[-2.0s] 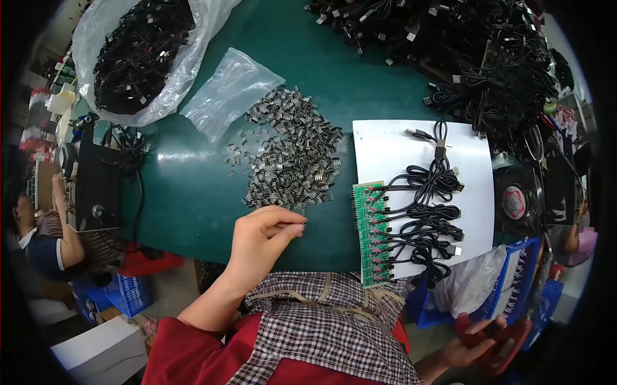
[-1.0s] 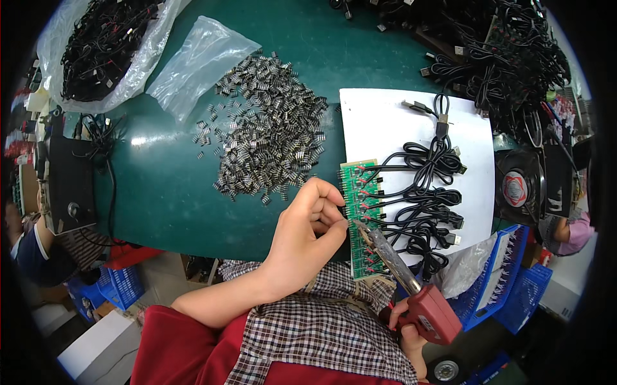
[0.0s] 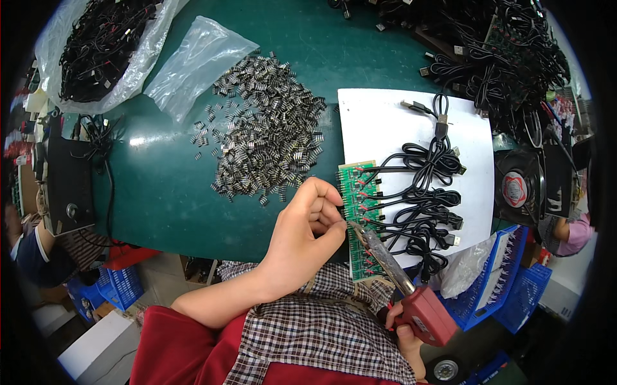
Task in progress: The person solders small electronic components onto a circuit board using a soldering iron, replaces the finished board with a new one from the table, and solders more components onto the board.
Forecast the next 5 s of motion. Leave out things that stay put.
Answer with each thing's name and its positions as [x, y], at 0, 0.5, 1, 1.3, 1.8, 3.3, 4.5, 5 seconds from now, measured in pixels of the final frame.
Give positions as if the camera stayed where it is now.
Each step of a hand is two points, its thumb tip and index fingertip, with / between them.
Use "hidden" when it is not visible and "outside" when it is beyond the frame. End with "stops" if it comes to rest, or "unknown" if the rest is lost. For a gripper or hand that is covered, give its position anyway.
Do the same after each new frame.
red soldering gun: [416, 302] [415, 304] [414, 305] [416, 306] [424, 309] [429, 309] [418, 303] [417, 302]
small metal-pinned component: hidden hidden hidden hidden [265, 199] [344, 237] [348, 225] [347, 225]
right hand: [391, 329]/[397, 303] [398, 327]/[394, 310] [389, 325]/[392, 312] [391, 330]/[392, 311] [398, 330]/[400, 311] [409, 337]/[412, 302] [397, 333]/[398, 304] [392, 325]/[396, 305]

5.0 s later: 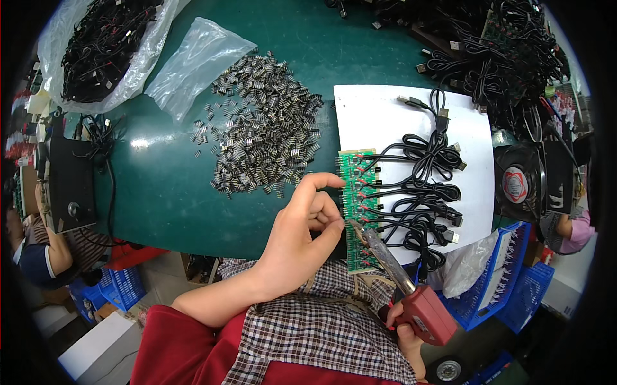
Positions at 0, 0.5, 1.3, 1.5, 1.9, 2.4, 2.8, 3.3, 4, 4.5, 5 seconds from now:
red soldering gun: [417, 301] [416, 303] [411, 306] [412, 307] [412, 305] [428, 307] [428, 308] [424, 312] [415, 306] [414, 308] [410, 311]
small metal-pinned component: hidden hidden hidden hidden hidden [273, 191] [305, 223] [344, 237] [346, 232] stops
left hand: [339, 225]/[338, 185] [338, 225]/[337, 185] [338, 224]/[337, 185] [338, 224]/[337, 185] [337, 223]/[334, 187] [267, 198]/[262, 187] [296, 219]/[293, 212] [338, 239]/[340, 217] [337, 235]/[332, 216] stops
right hand: [392, 325]/[396, 305] [392, 326]/[391, 310] [387, 331]/[396, 306] [387, 331]/[397, 308] [392, 331]/[396, 307] [409, 334]/[416, 301] [411, 335]/[417, 301] [406, 337]/[399, 312] [385, 334]/[397, 307] [390, 331]/[392, 316] [388, 334]/[397, 309]

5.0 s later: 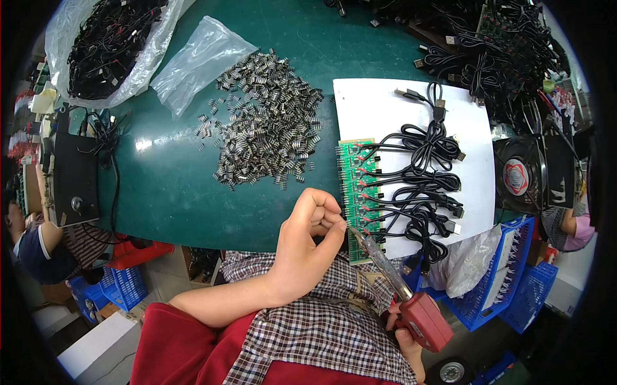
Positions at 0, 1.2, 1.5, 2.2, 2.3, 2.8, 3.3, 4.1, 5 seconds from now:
red soldering gun: [414, 307] [419, 311] [413, 307] [414, 306] [421, 307] [414, 304] [427, 307] [425, 314] [415, 310]
small metal-pinned component: hidden hidden hidden [300, 211] [305, 214] [308, 212] [311, 217] [336, 236] [347, 234]
left hand: [337, 225]/[332, 211] [280, 186]/[277, 177] [287, 189]/[283, 181] [294, 205]/[302, 199] [297, 210]/[308, 206] [304, 212]/[311, 205] [306, 215]/[316, 213] [332, 238]/[338, 230] [340, 238]/[342, 224]
right hand: [391, 330]/[400, 305] [396, 332]/[397, 312] [391, 330]/[394, 311] [390, 331]/[397, 307] [398, 332]/[399, 307] [391, 328]/[398, 305] [408, 334]/[405, 305] [407, 340]/[405, 311] [395, 337]/[401, 301]

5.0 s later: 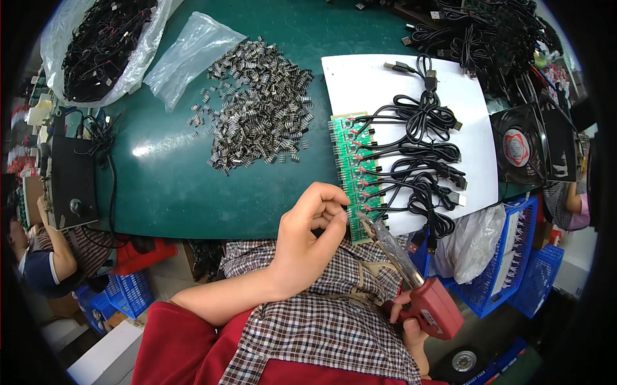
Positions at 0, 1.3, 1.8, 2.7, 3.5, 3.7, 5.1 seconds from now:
small metal-pinned component: hidden hidden hidden hidden hidden [279, 209] [348, 223]
left hand: [340, 219]/[341, 204] [334, 214]/[334, 194] [270, 164]/[268, 154] [295, 200]/[296, 193] [251, 210]/[256, 202] [272, 217]/[278, 207] [340, 225]/[340, 206]
right hand: [406, 323]/[409, 285] [402, 326]/[402, 297] [403, 323]/[402, 301] [408, 328]/[408, 292] stops

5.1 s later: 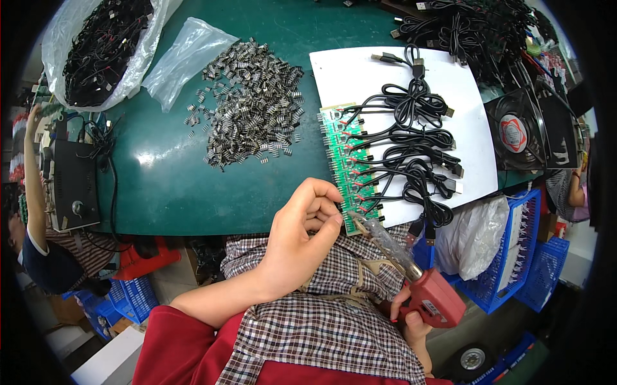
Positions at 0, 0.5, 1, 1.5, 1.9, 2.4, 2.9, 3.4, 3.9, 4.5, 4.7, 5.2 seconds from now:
red soldering gun: [424, 285] [418, 290] [419, 296] [425, 298] [417, 297] [425, 300] [417, 297] [425, 297] [433, 298] [435, 295] [435, 295] [429, 293]
small metal-pinned component: hidden hidden hidden hidden hidden hidden [260, 169] [315, 223] [309, 227] [302, 231] [299, 233] [343, 227]
right hand: [410, 317]/[405, 289] [401, 317]/[401, 291] [393, 324]/[400, 296] [401, 327]/[406, 292] [391, 321]/[394, 308] [406, 323]/[399, 304] [396, 320]/[408, 295] [398, 322]/[408, 296] [412, 329]/[420, 291] [414, 329]/[421, 289] [413, 327]/[422, 288] [417, 327]/[411, 291]

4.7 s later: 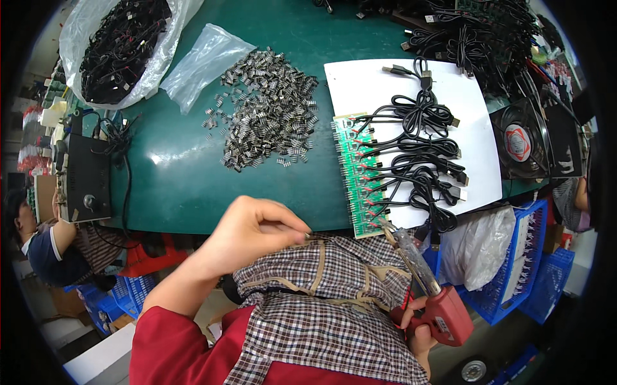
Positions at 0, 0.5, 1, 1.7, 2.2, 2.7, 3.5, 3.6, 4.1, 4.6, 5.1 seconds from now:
red soldering gun: [439, 301] [433, 299] [428, 300] [421, 301] [424, 304] [421, 308] [434, 305] [434, 304] [468, 300] [497, 259] [501, 290]
green circuit board with black USB cables: [362, 175] [362, 175] [362, 175] [362, 175] [362, 175] [362, 175] [362, 175] [362, 175] [319, 200] [174, 281] hidden
small metal-pinned component: [309, 235] [352, 230] [354, 229] [354, 229] [354, 229] [354, 229] hidden hidden hidden hidden hidden
left hand: [299, 234]/[305, 230] [346, 232]/[341, 204] [348, 233]/[343, 206] [348, 231]/[345, 208] unknown
right hand: [416, 332]/[426, 294] [419, 331]/[415, 296] [411, 330]/[412, 298] [401, 330]/[410, 297] [401, 334]/[409, 304] [398, 329]/[402, 314] [420, 330]/[414, 303] [416, 332]/[411, 304] [447, 325]/[452, 288] [481, 287]/[485, 249] [476, 308]/[499, 288]

